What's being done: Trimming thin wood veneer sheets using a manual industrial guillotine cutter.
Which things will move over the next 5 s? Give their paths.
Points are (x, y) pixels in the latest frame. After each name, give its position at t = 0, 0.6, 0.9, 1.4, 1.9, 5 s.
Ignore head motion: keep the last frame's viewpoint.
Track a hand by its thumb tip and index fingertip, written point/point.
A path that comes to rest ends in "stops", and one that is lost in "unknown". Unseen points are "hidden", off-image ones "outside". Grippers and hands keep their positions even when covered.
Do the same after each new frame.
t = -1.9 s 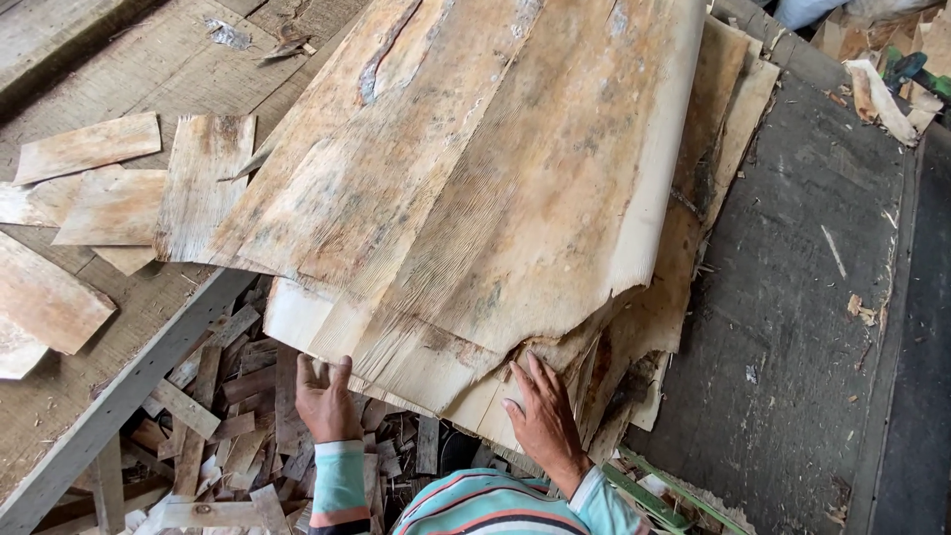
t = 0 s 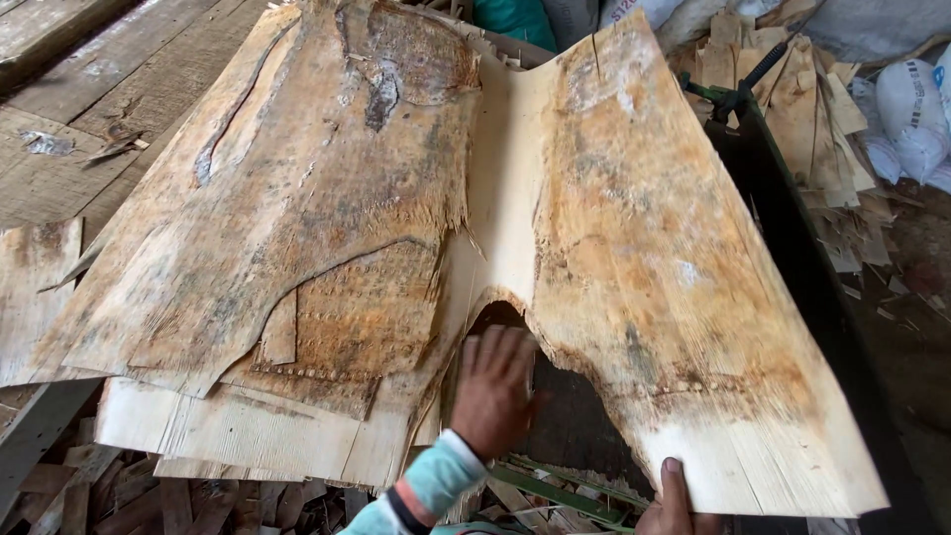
long veneer sheet with pale edge and notched corner: (661, 267) (590, 275) (590, 268) (601, 276) (604, 276) (677, 357)
left hand: (546, 401)/(529, 340) (439, 375)/(418, 336) (444, 368)/(423, 330) (468, 320)/(469, 291) (466, 314)/(465, 298) (652, 425)/(653, 416)
right hand: (669, 478)/(676, 469) (611, 478)/(610, 475) (622, 479)/(613, 476) (635, 483)/(644, 471) (654, 481)/(659, 478) unknown

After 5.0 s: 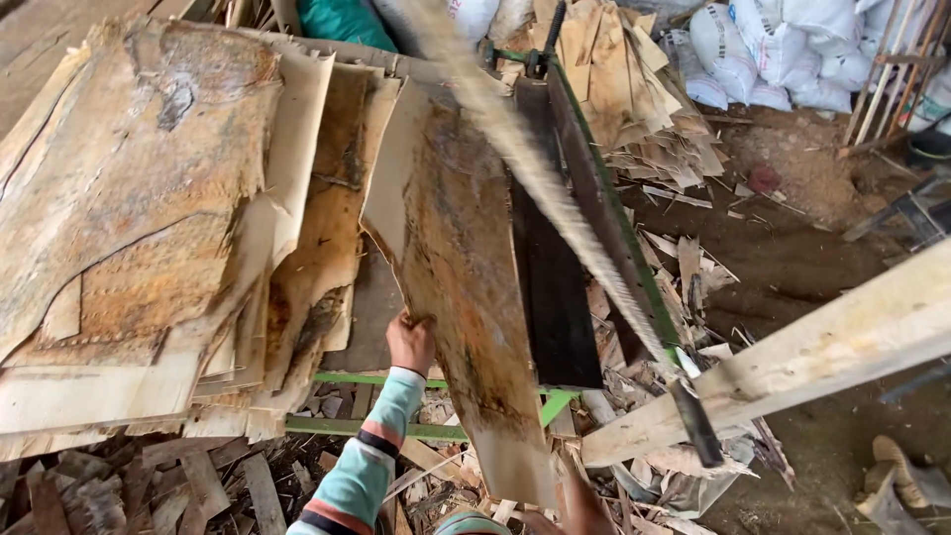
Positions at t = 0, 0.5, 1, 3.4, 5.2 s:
long veneer sheet with pale edge and notched corner: (458, 267) (483, 232) (478, 266) (485, 278) (485, 278)
green guillotine blade arm with black handle: (609, 223) (609, 223) (609, 223) (602, 206) (636, 201)
left hand: (428, 319)/(433, 313) (528, 281)/(525, 263) (394, 430)/(353, 401) (393, 512)/(380, 491) unknown

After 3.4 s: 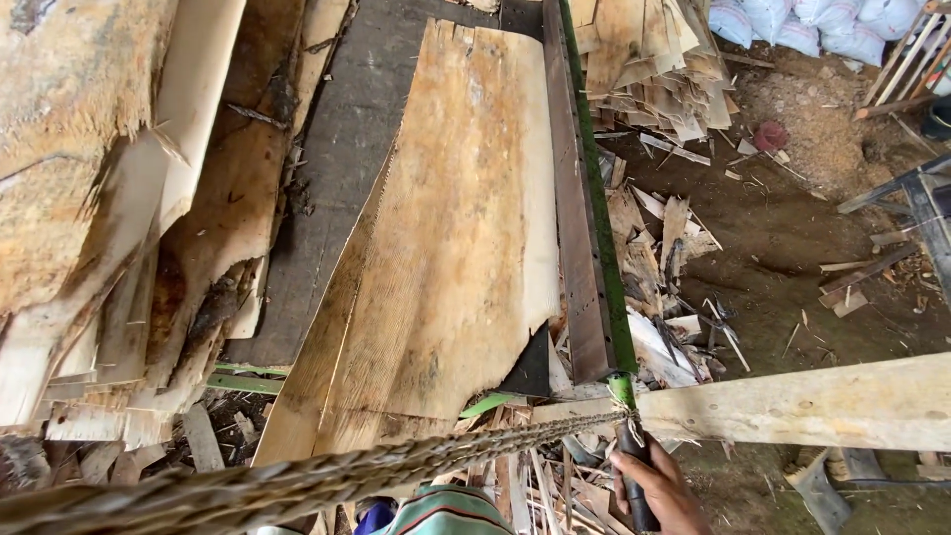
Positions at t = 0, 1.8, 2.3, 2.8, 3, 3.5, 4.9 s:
long veneer sheet with pale edge and notched corner: (453, 253) (451, 257) (496, 218) (457, 227) (468, 228) (477, 230) (489, 189)
green guillotine blade arm with black handle: (591, 201) (631, 227) (631, 227) (631, 227) (631, 227) (632, 213) (571, 224)
right hand: (613, 453)/(614, 446) (480, 419)/(467, 411) (492, 338)/(493, 355) (369, 349)/(394, 313) (465, 425)/(477, 388) (667, 453)/(640, 441) (548, 456)/(577, 432)

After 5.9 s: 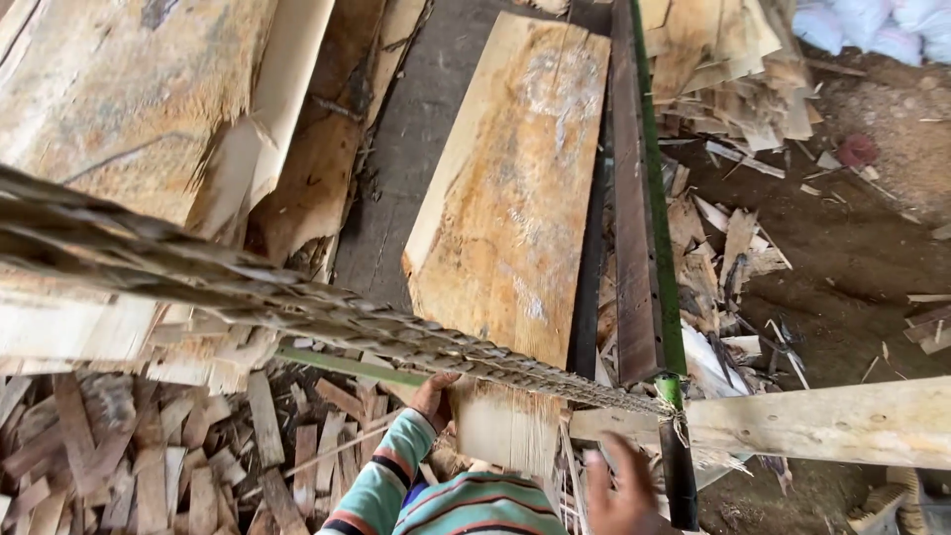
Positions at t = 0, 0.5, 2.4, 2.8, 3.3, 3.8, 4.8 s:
long veneer sheet with pale edge and notched corner: (513, 223) (508, 230) (234, 224) outside outside stops
left hand: (457, 372)/(472, 375) (465, 362)/(465, 359) (83, 391)/(94, 377) outside (253, 407)/(264, 398) (235, 350)/(246, 337) (19, 283)/(36, 282)
right hand: (589, 455)/(605, 433) (495, 482)/(526, 427) (358, 391)/(360, 351) outside (350, 412)/(357, 394) (414, 471)/(415, 457) (326, 400)/(324, 399)

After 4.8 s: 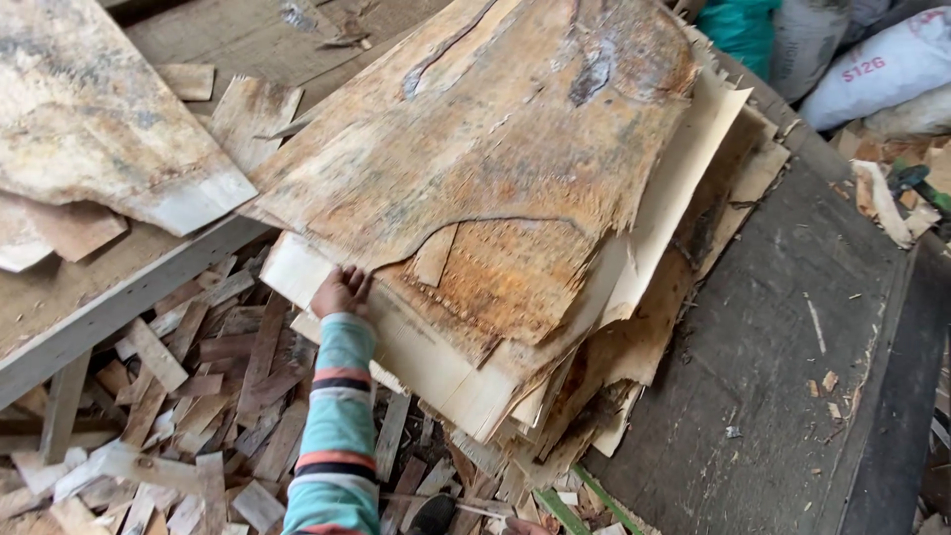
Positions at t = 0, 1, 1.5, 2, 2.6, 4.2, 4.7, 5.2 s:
irregular orange veneer sheet with curved cutouts: (490, 163) (490, 163) (525, 147) (468, 123) (482, 133) (643, 223) (693, 317) (722, 371)
left hand: (335, 264)/(343, 265) (363, 259)/(367, 267) (365, 261)/(370, 267) (361, 255)/(370, 264) (373, 288)/(380, 285) (591, 396)/(607, 360) (596, 411)/(618, 358) (566, 334)/(555, 283)
right hand: (525, 519)/(510, 503) (518, 424)/(516, 396) (451, 335)/(444, 314) (436, 229)/(432, 225) (502, 267)/(504, 264) (756, 360)/(745, 341) unknown

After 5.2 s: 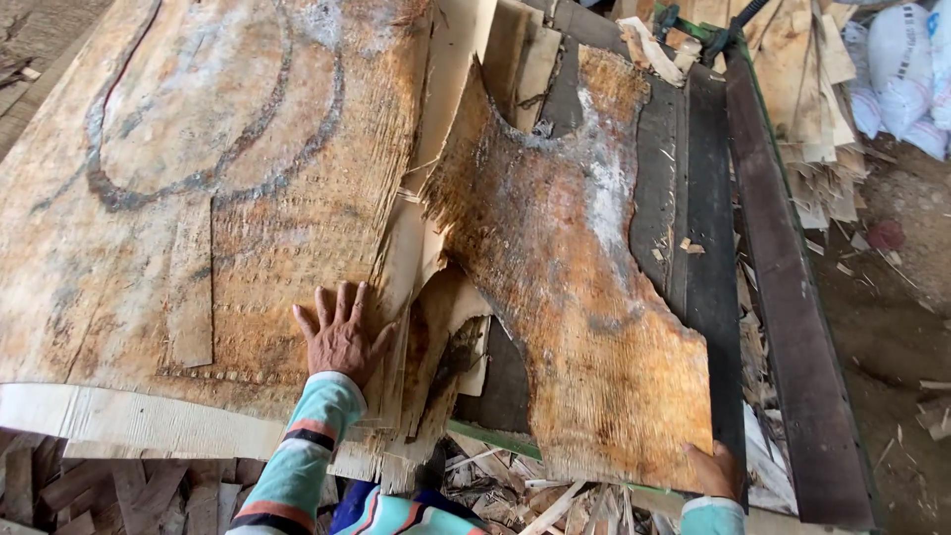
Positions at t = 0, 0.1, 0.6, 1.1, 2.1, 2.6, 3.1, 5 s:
irregular orange veneer sheet with curved cutouts: (572, 275) (580, 269) (593, 290) (601, 302) (603, 323) (606, 314) (627, 324) (614, 310)
green guillotine blade arm with black handle: (791, 290) (791, 290) (791, 290) (791, 290) (791, 290) (791, 290) (767, 284) hidden
left hand: (393, 327)/(361, 282) (394, 325)/(362, 281) (400, 319)/(373, 271) (526, 432)/(502, 424) (559, 436)/(559, 428) (585, 434)/(567, 442) (631, 468)/(623, 478) (620, 451)/(608, 449)
right hand: (687, 442)/(709, 442) (688, 444)/(702, 440) (723, 456)/(727, 449) (714, 485)/(712, 474) outside/(729, 532) outside/(699, 526) outside unknown

